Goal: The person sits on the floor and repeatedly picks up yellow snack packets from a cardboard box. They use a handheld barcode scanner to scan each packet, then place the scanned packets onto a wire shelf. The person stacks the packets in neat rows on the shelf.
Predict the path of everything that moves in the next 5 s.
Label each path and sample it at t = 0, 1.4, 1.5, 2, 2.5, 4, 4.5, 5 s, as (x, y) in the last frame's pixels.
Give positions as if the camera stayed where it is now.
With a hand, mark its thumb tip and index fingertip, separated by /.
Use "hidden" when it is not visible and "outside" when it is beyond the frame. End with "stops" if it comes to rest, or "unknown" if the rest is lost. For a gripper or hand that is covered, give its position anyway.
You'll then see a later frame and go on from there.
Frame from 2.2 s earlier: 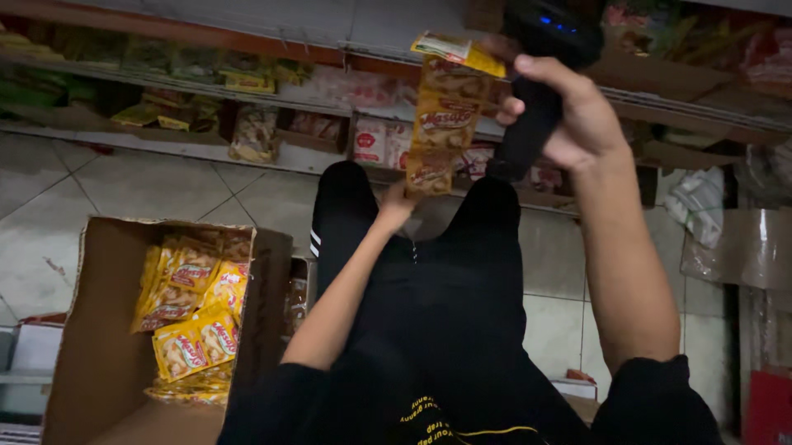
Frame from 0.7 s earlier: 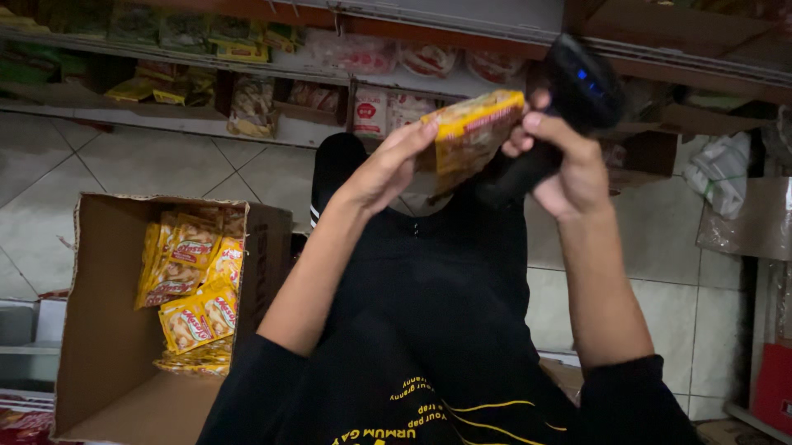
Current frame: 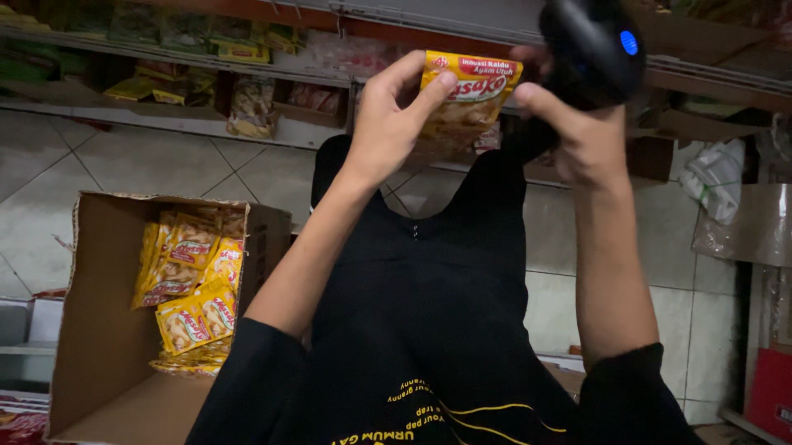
black handheld barcode scanner: (582, 68) (496, 169) (497, 169) (538, 161) (567, 145) (489, 181) (492, 183) (537, 140)
strip of yellow Masako packets: (465, 99) (456, 112) (447, 106) (467, 153) (491, 163) (434, 185) (436, 195) (456, 166)
left hand: (453, 76)/(460, 73) (447, 107)/(442, 76) (436, 93)/(420, 57) (419, 118)/(438, 105) (452, 181)/(470, 167) (432, 163)/(422, 153) (438, 180)/(419, 143) (463, 146)/(426, 54)
right hand: (520, 95)/(539, 60) (450, 186)/(465, 152) (451, 184)/(465, 156) (494, 192)/(497, 165) (515, 170)/(514, 154) (485, 184)/(444, 178) (463, 211)/(442, 194) (492, 163)/(477, 138)

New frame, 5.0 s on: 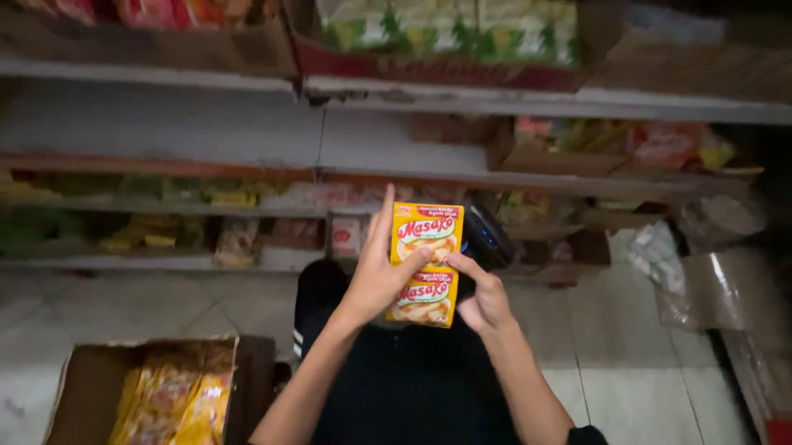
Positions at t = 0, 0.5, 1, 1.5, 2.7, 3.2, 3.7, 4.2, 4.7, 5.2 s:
black handheld barcode scanner: (486, 235) (546, 130) outside outside outside outside (203, 358) (241, 387) (253, 352) (263, 320)
strip of yellow Masako packets: (424, 265) (461, 149) outside outside outside hidden hidden hidden hidden hidden
strip of yellow Masako packets: (211, 429) (211, 429) (211, 429) (211, 429) (211, 429) (211, 429) (211, 429) outside outside outside
left hand: (426, 249)/(386, 186) (445, 148)/(460, 94) outside outside outside (214, 90)/(217, 70) (179, 350)/(153, 335) (240, 416)/(207, 388) (184, 430)/(172, 435) (114, 419)/(109, 404)
right hand: (453, 258)/(440, 239) (501, 144)/(480, 121) outside outside outside (297, 23)/outside (229, 362)/(193, 352) (261, 391)/(228, 383) (264, 382)/(262, 374) (262, 349)/(252, 327)

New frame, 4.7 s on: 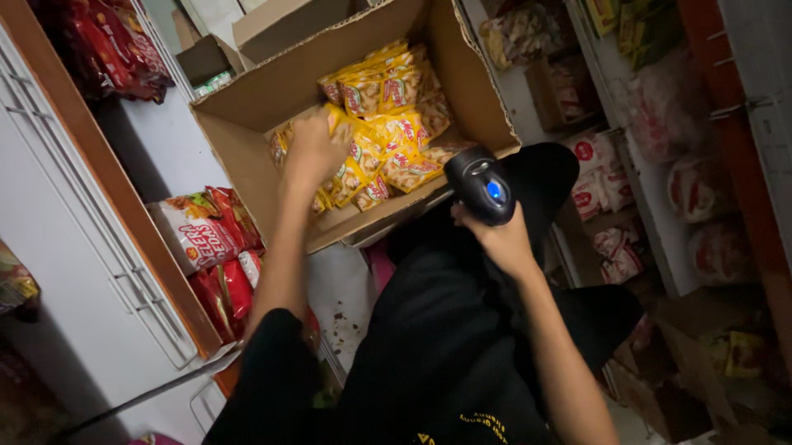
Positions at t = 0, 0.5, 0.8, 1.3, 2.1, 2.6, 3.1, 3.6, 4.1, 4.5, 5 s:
black handheld barcode scanner: (480, 188) (536, 194) (671, 199) (680, 311) (590, 351) (585, 384) (561, 343) (638, 347) (639, 302) (647, 335) (611, 354)
strip of yellow Masako packets: (337, 148) (421, 115) (668, 129) (679, 260) (568, 295) (544, 308) (519, 283) (547, 298) (537, 322) (542, 329) (532, 324)
left hand: (346, 135)/(333, 123) (414, 109)/(416, 86) (652, 97)/(656, 90) (639, 240)/(674, 214) (562, 262)/(573, 241) (543, 275)/(545, 269) (491, 239)/(515, 246) (493, 241)/(513, 263) (533, 304)/(546, 282) (563, 297)/(570, 282) (552, 286)/(570, 259)
right hand: (455, 215)/(460, 207) (505, 208)/(516, 180) (638, 195)/(633, 172) (649, 294)/(664, 288) (565, 337)/(576, 335) (535, 362)/(556, 357) (511, 332)/(536, 326) (592, 330)/(612, 329) (590, 308)/(606, 292) (609, 349)/(638, 325) (601, 388)/(618, 365)

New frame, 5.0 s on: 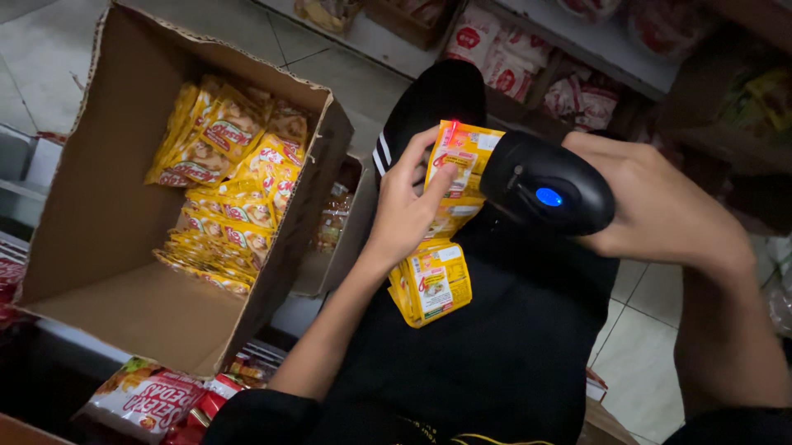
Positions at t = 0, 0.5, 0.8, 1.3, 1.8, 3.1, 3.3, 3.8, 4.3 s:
black handheld barcode scanner: (547, 185) (549, 154) (574, 114) (548, 209) (553, 215) (571, 155) (550, 182) (535, 200) (533, 195)
strip of yellow Masako packets: (445, 222) (449, 220) (465, 213) (451, 221) (451, 229) (452, 217) (446, 209) stops
left hand: (450, 168)/(448, 130) (456, 169)/(453, 130) (478, 216)/(479, 169) (465, 195)/(463, 158) (467, 194)/(468, 161) (467, 187)/(466, 160) (462, 182)/(455, 149) (457, 182)/(450, 141) (449, 172)/(452, 139)
right hand: (564, 227)/(564, 190) (522, 200)/(511, 171) (546, 146)/(533, 140) (578, 243)/(556, 196) (575, 247)/(555, 207) (549, 202)/(553, 170) (563, 219)/(564, 180) (571, 235)/(549, 185) (536, 237)/(526, 168)

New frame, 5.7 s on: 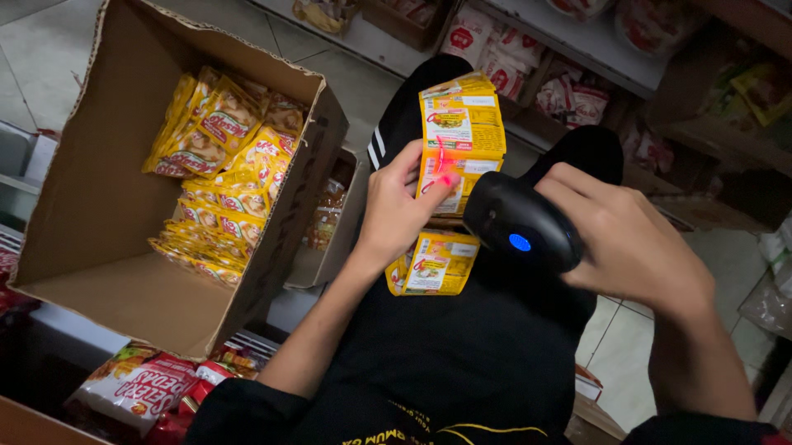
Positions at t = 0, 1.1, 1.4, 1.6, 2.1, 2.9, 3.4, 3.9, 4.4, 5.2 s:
black handheld barcode scanner: (522, 225) (564, 152) (536, 204) (526, 213) (562, 190) (577, 135) (609, 121) (540, 198) (541, 194) (555, 164)
strip of yellow Masako packets: (453, 185) (453, 197) (444, 193) (444, 193) (443, 189) (464, 184) (478, 173) (452, 164) (453, 164) (461, 173)
left hand: (452, 180)/(449, 150) (453, 201)/(456, 173) (446, 180)/(444, 153) (446, 180)/(440, 151) (444, 172)/(449, 146) (469, 194)/(474, 159) (464, 195)/(473, 160) (455, 181)/(454, 152) (456, 183)/(457, 154) (467, 202)/(468, 182)
right hand: (559, 264)/(535, 197) (529, 205)/(528, 169) (562, 234)/(548, 188) (558, 244)/(540, 194) (549, 237)/(544, 162) (544, 180)/(539, 149) (567, 169)/(563, 121) (565, 230)/(545, 184) (546, 236)/(532, 185) (536, 215)/(532, 169)

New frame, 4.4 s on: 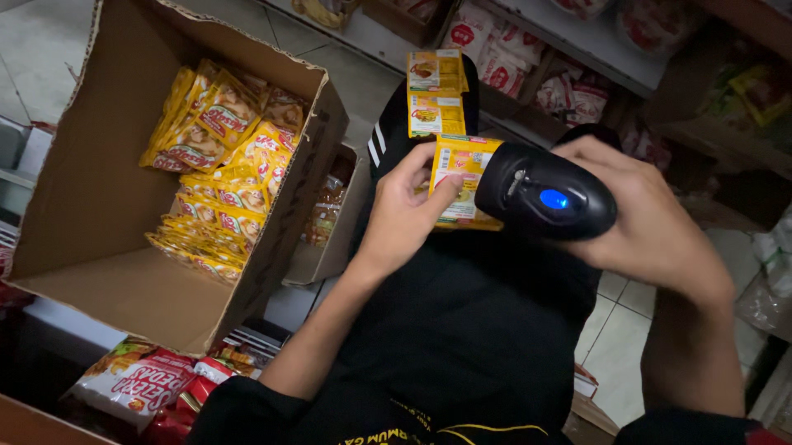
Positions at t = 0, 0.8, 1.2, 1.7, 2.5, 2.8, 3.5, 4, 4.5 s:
black handheld barcode scanner: (544, 193) (558, 162) (537, 219) (540, 225) (591, 131) (560, 188) (561, 187) (593, 134) (582, 165)
strip of yellow Masako packets: (455, 161) (464, 170) (454, 168) (458, 169) (476, 167) (457, 172) (461, 175) (474, 169) (468, 182)
left hand: (458, 181)/(460, 151) (469, 199)/(471, 180) (465, 195)/(467, 166) (468, 191)/(462, 164) (474, 201)/(470, 175) (469, 191)/(462, 167) (467, 201)/(462, 144) (475, 208)/(466, 145) (470, 197)/(460, 140)
right hand: (548, 235)/(536, 184) (539, 214)/(535, 167) (573, 252)/(549, 196) (565, 260)/(545, 205) (551, 176)/(546, 139) (573, 227)/(564, 175) (548, 233)/(545, 168) (552, 179)/(552, 136) (568, 206)/(575, 158)

